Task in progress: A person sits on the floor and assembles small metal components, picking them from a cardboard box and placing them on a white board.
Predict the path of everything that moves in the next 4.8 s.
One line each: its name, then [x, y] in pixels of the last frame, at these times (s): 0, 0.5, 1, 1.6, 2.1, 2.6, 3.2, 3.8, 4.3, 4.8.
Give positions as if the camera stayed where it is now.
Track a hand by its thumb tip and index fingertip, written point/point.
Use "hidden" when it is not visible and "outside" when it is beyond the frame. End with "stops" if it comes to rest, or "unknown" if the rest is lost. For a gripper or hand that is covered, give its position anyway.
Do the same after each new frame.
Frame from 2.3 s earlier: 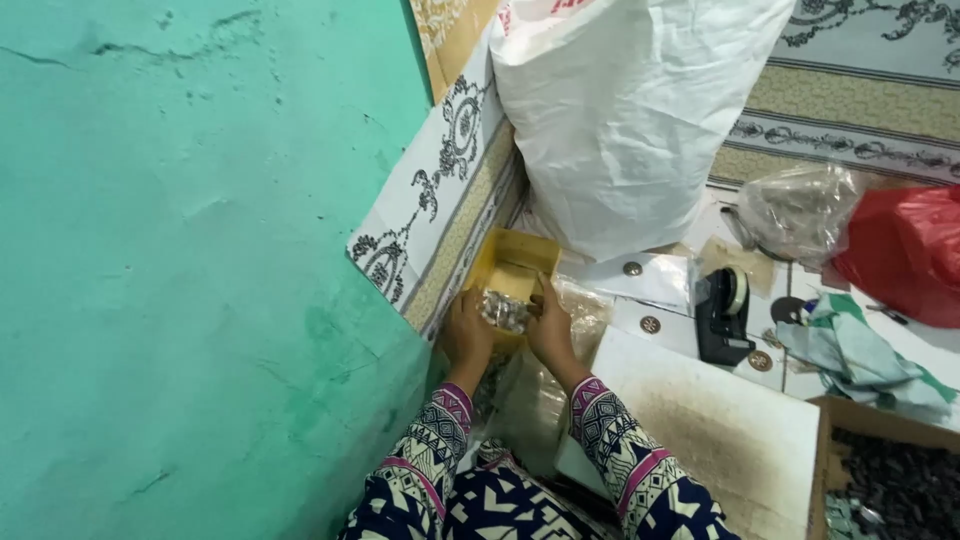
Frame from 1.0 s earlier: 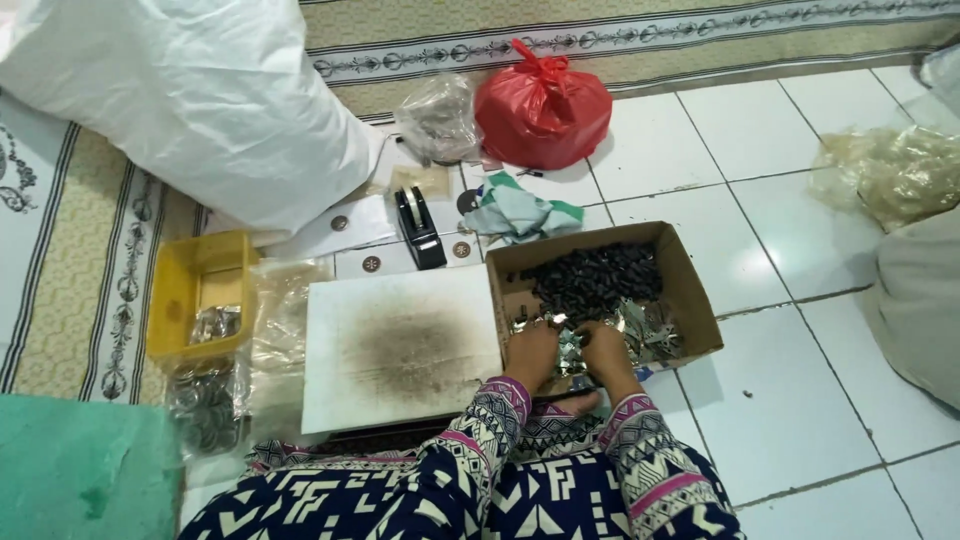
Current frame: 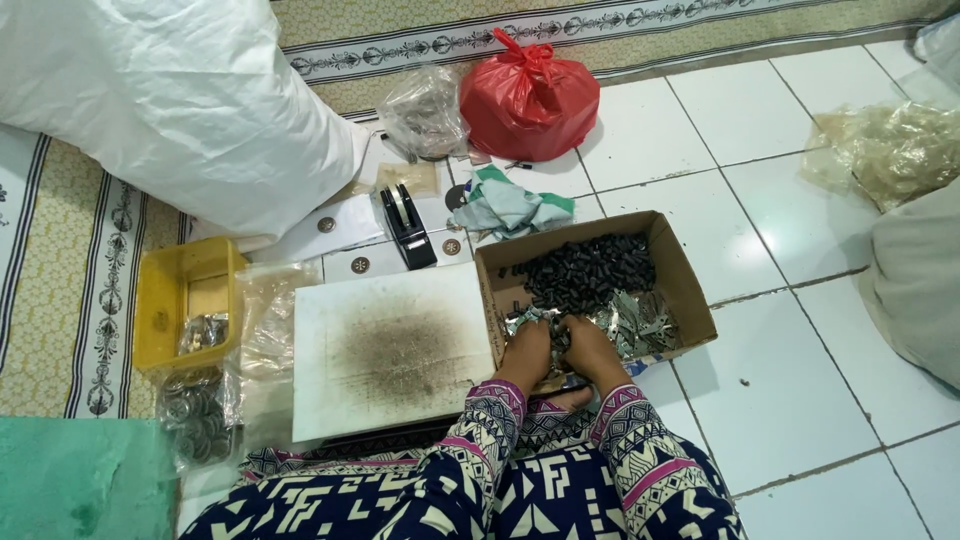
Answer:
bunch of small metal plates: hidden [558, 337] [564, 329] [565, 328] [567, 323] [512, 323] [392, 358] stops
left hand: [544, 346]/[539, 333] [545, 354]/[542, 333] [558, 342]/[551, 338] [562, 331]/[555, 325] [564, 321]/[557, 319] [505, 323]/[499, 318] [374, 349]/[378, 342] [375, 364]/[370, 349] [402, 358]/[402, 345] [547, 346]/[552, 334]
right hand: [560, 359]/[562, 328] [565, 356]/[559, 333] [566, 343]/[564, 322] [574, 328]/[570, 314] [574, 309]/[573, 305] [513, 324]/[520, 308] [408, 351]/[401, 334] [398, 375]/[397, 336] [438, 338]/[439, 308] [587, 348]/[583, 332]

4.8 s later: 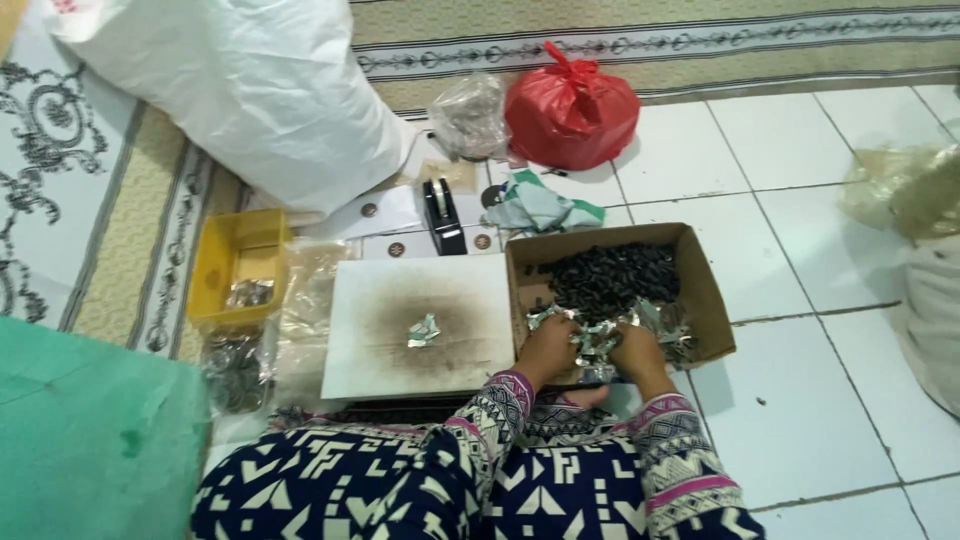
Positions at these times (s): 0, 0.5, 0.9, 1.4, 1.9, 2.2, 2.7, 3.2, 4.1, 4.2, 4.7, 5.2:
bunch of small metal plates: hidden hidden hidden hidden [576, 341] [575, 334] [582, 339] [585, 329] [520, 321] [491, 326] [425, 330] [425, 324]
left hand: [574, 342]/[580, 331] [564, 357]/[559, 340] [560, 347]/[558, 340] [560, 356]/[557, 349] [566, 356]/[563, 350] [565, 337]/[568, 325] [580, 345]/[578, 331] [585, 332]/[579, 315] [524, 323]/[512, 319] [489, 328]/[481, 327] [414, 317]/[415, 331] [395, 315]/[403, 315]
right hand: [611, 351]/[609, 336] [579, 347]/[577, 339] [612, 301]/[618, 293] [575, 364]/[581, 340] [578, 362]/[577, 349] [586, 344]/[583, 335] [586, 333]/[587, 323] [591, 320]/[587, 313] [525, 323]/[529, 308] [493, 328]/[498, 313] [425, 324]/[428, 314] [445, 325]/[442, 310]

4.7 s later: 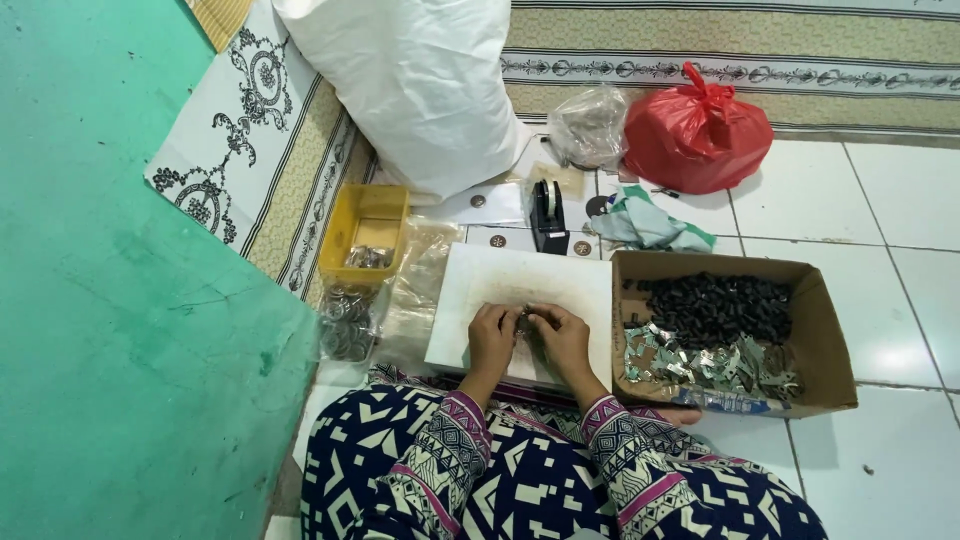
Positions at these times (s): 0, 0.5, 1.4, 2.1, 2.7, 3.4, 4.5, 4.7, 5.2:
left hand: [518, 306]/[515, 320] [504, 299]/[508, 302] [658, 385]/[660, 362] [654, 376]/[652, 369] [657, 370]/[660, 341] [656, 369]/[654, 363] [670, 350]/[670, 344] [670, 345]/[670, 342] [670, 336]/[667, 338]
right hand: [525, 315]/[529, 306] [544, 320]/[544, 304] [681, 382]/[681, 366] [682, 378]/[678, 372] [663, 374]/[675, 349] [662, 374]/[664, 364] [686, 348]/[682, 340] stops

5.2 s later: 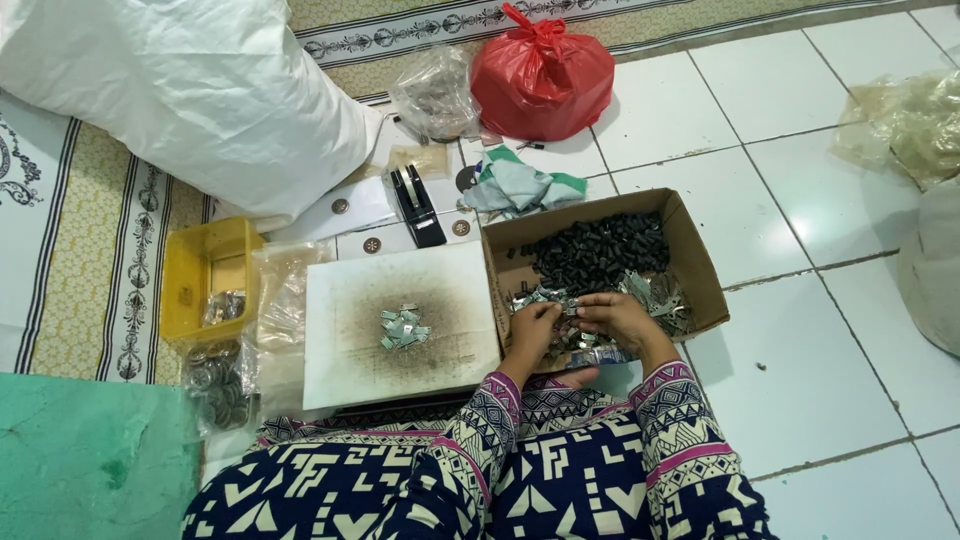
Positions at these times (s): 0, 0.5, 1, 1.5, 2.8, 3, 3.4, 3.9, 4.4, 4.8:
bunch of small metal plates: [569, 312] [568, 313] [574, 308] [516, 310] [385, 324] hidden hidden hidden hidden hidden
left hand: [560, 305]/[561, 305] [563, 304]/[563, 306] [566, 297]/[563, 298] [509, 303]/[507, 301] [424, 282]/[449, 275] [503, 275]/[523, 275] [572, 311]/[573, 305] [565, 324]/[564, 309] [560, 316]/[558, 296] [561, 318]/[558, 310]
right hand: [578, 313]/[574, 303] [575, 312]/[572, 303] [579, 305]/[580, 297] [523, 305]/[527, 294] [440, 325]/[442, 303] [507, 325]/[512, 295] [676, 320]/[694, 301] [727, 307]/[757, 292] [724, 307]/[781, 288] [710, 272]/[742, 252]

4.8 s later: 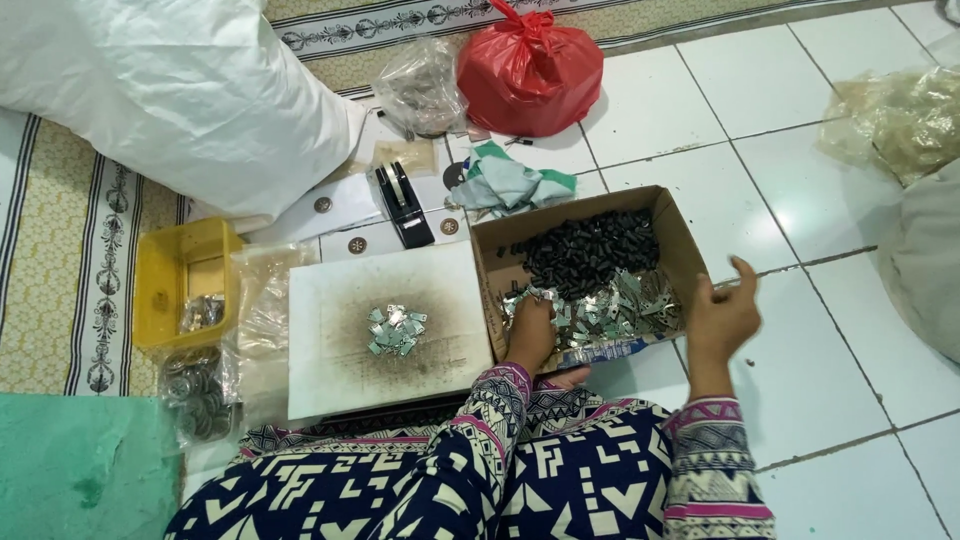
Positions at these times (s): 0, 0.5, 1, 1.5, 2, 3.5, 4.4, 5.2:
left hand: [551, 325]/[547, 317] [553, 327]/[550, 323] [551, 326]/[549, 321] [551, 323]/[542, 315] [538, 317]/[528, 297] [531, 296]/[530, 290] [547, 297]/[546, 297] [553, 296]/[552, 291]
right hand: [702, 281]/[734, 261] [717, 294]/[772, 276] [715, 297]/[752, 271] [589, 297]/[583, 277] [559, 322]/[558, 295] [554, 317]/[556, 300] [560, 312]/[569, 275] [567, 303]/[573, 275]

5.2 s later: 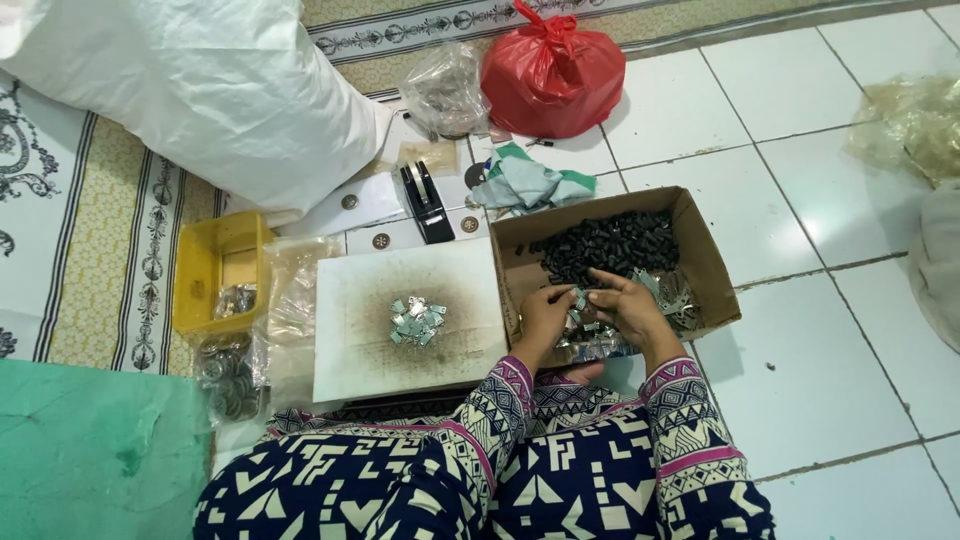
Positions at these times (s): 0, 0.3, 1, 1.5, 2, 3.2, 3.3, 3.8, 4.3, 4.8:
bunch of small metal plates: [581, 303] [574, 305] [570, 303] [557, 301] [458, 315] [403, 318] hidden hidden hidden hidden
left hand: [571, 290]/[571, 286] [567, 293]/[565, 290] [565, 297]/[563, 296] [551, 297]/[547, 295] [456, 310]/[452, 306] [484, 285]/[480, 289] [540, 298]/[533, 298] [546, 324]/[548, 321] [545, 307]/[547, 308] [556, 297]/[554, 297]
right hand: [585, 298]/[592, 271] [579, 298]/[589, 273] [573, 289]/[581, 278] [566, 291]/[569, 273] [472, 301]/[470, 282] [598, 289]/[595, 264] [613, 301]/[610, 279] [578, 324]/[567, 310] [567, 327]/[561, 314] [567, 307]/[567, 296]

